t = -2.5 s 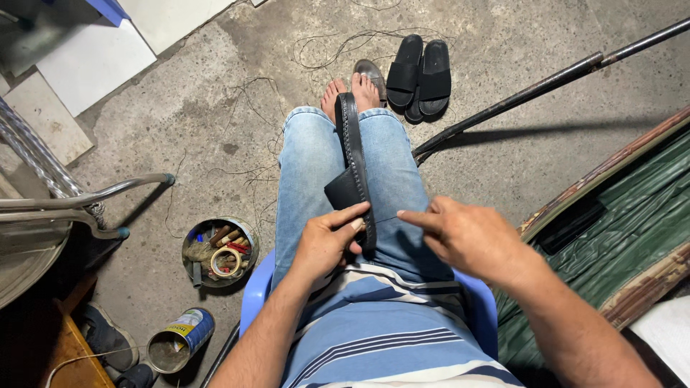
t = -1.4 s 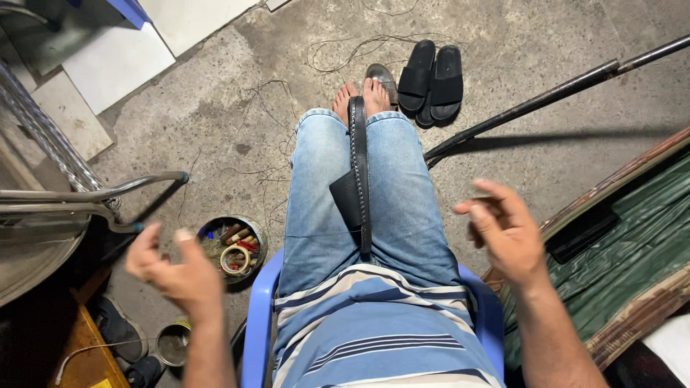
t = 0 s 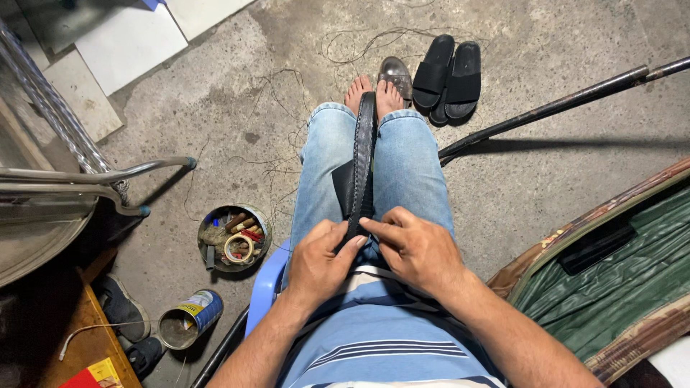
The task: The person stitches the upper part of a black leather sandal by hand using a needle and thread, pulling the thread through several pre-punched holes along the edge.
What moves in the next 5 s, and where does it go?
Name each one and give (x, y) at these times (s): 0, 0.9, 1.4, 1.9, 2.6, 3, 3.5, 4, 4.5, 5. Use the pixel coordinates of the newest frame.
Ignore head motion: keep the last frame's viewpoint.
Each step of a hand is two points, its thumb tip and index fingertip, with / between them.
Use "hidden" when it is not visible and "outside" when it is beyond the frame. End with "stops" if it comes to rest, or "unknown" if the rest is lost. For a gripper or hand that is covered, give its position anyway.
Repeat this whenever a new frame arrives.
black slide sandal with stitched edge: (359, 170) (354, 164) (357, 171) (358, 168) (359, 170) (360, 171) (364, 171) (358, 168) (379, 178) (425, 196)
wooden-handled stitching awl: hidden hidden hidden (353, 219) (352, 219) hidden hidden hidden (478, 116) (470, 137)
left hand: (361, 239)/(357, 226) (352, 232)/(350, 217) (319, 235)/(321, 221) (344, 243)/(350, 238) (337, 225)/(323, 217) (337, 242)/(359, 215) (375, 244)/(369, 200) (354, 229)/(350, 197) (398, 215)/(373, 172) (432, 263)/(432, 227)
right hand: (383, 240)/(364, 225) (361, 221)/(352, 212) (364, 227)/(358, 218) (366, 229)/(358, 220) (363, 226)/(355, 219) (371, 237)/(359, 224) (410, 240)/(395, 212) (491, 219)/(482, 214) (475, 116)/(469, 108) (438, 142)/(434, 132)

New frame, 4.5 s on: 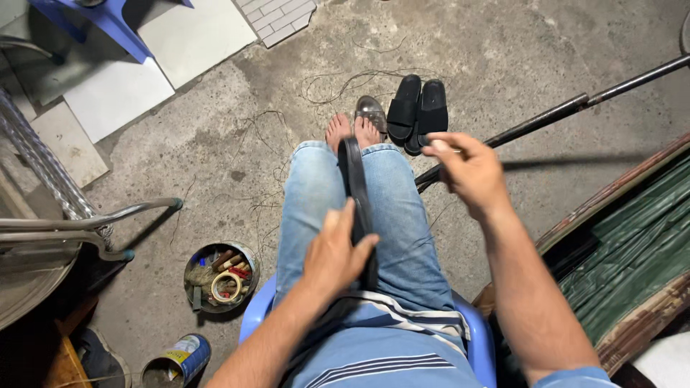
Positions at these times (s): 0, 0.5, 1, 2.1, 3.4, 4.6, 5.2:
black slide sandal with stitched edge: (357, 205) (403, 221) (332, 181) (377, 233) (341, 241) (381, 230) (344, 255)
wooden-handled stitching awl: (437, 144) (432, 162) (517, 142) (405, 182) (355, 151) hidden (362, 172)
thin dark sewing thread: hidden hidden hidden (130, 297) outside (350, 239) (284, 254)
left hand: (377, 238)/(350, 200) (407, 279)/(405, 246) (263, 213)/(265, 163) (4, 328)/(43, 318) unknown
right hand: (433, 145)/(429, 138) (404, 169)/(400, 161) (468, 144)/(480, 109) (386, 193)/(380, 188) (336, 159)/(358, 170) (384, 153)/(401, 165) (339, 175)/(359, 187)

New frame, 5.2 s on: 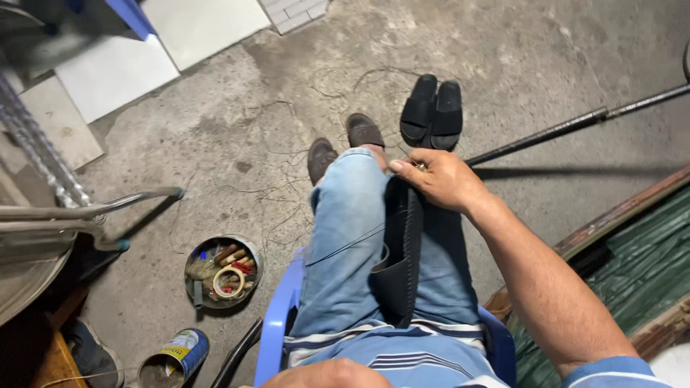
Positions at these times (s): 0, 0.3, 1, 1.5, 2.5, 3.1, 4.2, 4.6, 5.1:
black slide sandal with stitched edge: (400, 253) (435, 231) (432, 228) (436, 228) (441, 225) (442, 228) (426, 230) stops
wooden-handled stitching awl: (418, 166) hidden hidden hidden hidden hidden hidden hidden (485, 198)
thin dark sewing thread: (345, 246) (348, 241) (355, 231) (360, 231) hidden hidden (430, 193) (417, 193) (424, 192)
left hand: outside/(388, 367) (418, 221)/(418, 212) (436, 209)/(435, 205) (443, 208)/(441, 207) (428, 202)/(447, 174) (424, 192)/(438, 170) (406, 217)/(409, 188) (395, 180)/(397, 175) (409, 199)/(422, 205)
right hand: (393, 165)/(409, 181) (469, 200)/(449, 178) (467, 219)/(447, 196) (469, 215)/(450, 194) (456, 208)/(444, 197) (460, 206)/(444, 197) (474, 191)/(459, 199) (539, 167)/(530, 149) (461, 203)/(456, 182)

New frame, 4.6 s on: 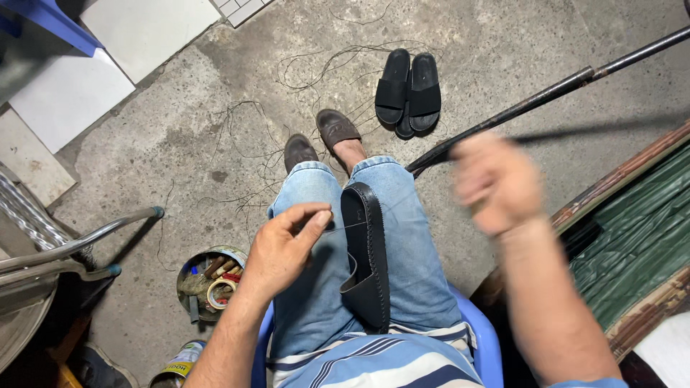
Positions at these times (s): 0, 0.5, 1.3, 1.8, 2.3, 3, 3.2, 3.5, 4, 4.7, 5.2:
wooden-handled stitching awl: hidden (425, 212) (416, 227) (375, 218) (373, 218) (372, 217) (381, 215) (395, 211) (418, 206) (618, 134) (420, 204)
thin dark sewing thread: (350, 225) (346, 232) (338, 227) (333, 225) (286, 226) (286, 219) (287, 217) (324, 216) (382, 213) (355, 222) (357, 217)
left hand: (324, 217)/(328, 210) (329, 245)/(346, 246) (378, 249)/(372, 208) (299, 224)/(304, 214) (371, 229)/(370, 222) (346, 251)/(344, 248) (367, 235)/(374, 227) (361, 232)/(378, 201) (358, 233)/(362, 194) (339, 223)/(344, 214) (286, 249)/(302, 267)
right hand: (471, 170)/(460, 151) (401, 222)/(393, 201) (393, 230)/(394, 231) (395, 227)/(377, 219) (403, 227)/(383, 220) (390, 223)/(378, 217) (386, 224)/(377, 216) (392, 225)/(377, 217) (393, 213)/(392, 213) (674, 77)/(652, 97) (394, 206)/(386, 200)

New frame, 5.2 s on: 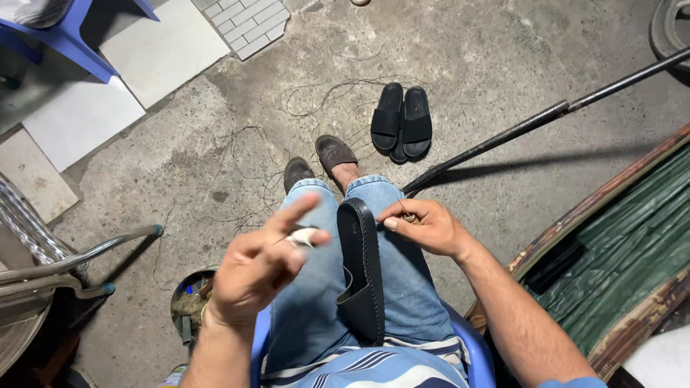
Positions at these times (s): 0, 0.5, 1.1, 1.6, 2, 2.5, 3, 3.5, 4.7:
wooden-handled stitching awl: (409, 218) (403, 222) (367, 224) hidden hidden hidden hidden (404, 214) (399, 213)
thin dark sewing thread: (350, 227) hidden hidden (298, 225) (290, 218) (317, 219) (343, 221) (371, 223) (367, 220)
left hand: (286, 251)/(300, 269) (375, 253)/(378, 223) (355, 241)/(354, 223) (365, 237)/(364, 232) (365, 237)/(363, 230) (347, 248)/(347, 250) (347, 236)/(358, 203) (347, 240)/(345, 203) (327, 259)/(341, 266)
right hand: (385, 220)/(378, 214) (385, 229)/(383, 229) (387, 229)/(372, 226) (392, 230)/(372, 227) (379, 229)/(371, 222) (381, 234)/(371, 226) (376, 231)/(366, 225) (378, 222)/(378, 221) (378, 220)/(376, 214)

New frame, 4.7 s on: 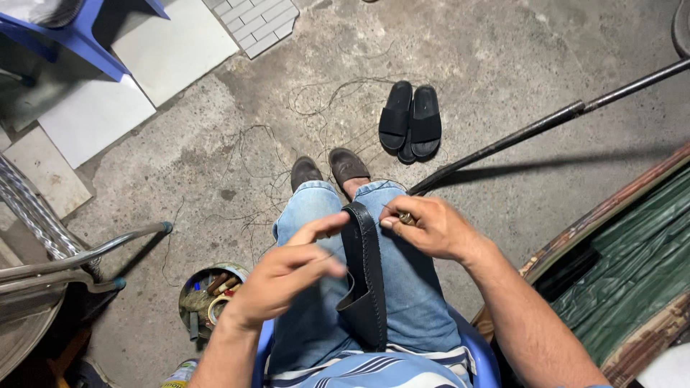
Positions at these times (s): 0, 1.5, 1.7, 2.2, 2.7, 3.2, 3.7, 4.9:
wooden-handled stitching awl: (405, 218) hidden hidden hidden (368, 224) (399, 215) hidden (408, 215)
thin dark sewing thread: (372, 224) hidden hidden hidden (358, 224) (386, 219) hidden (374, 221)
left hand: (330, 264)/(345, 272) (366, 240)/(362, 231) (367, 239)/(366, 232) (364, 238)/(368, 233) (348, 223)/(347, 204) (358, 225)/(373, 209) (356, 257)/(361, 212) (358, 245)/(361, 225)
right hand: (384, 224)/(382, 218) (400, 228)/(379, 227) (394, 235)/(386, 235) (384, 230)/(375, 224) (382, 231)/(372, 222) (435, 221)/(407, 212) (386, 222)/(389, 235) (381, 220)/(378, 220)

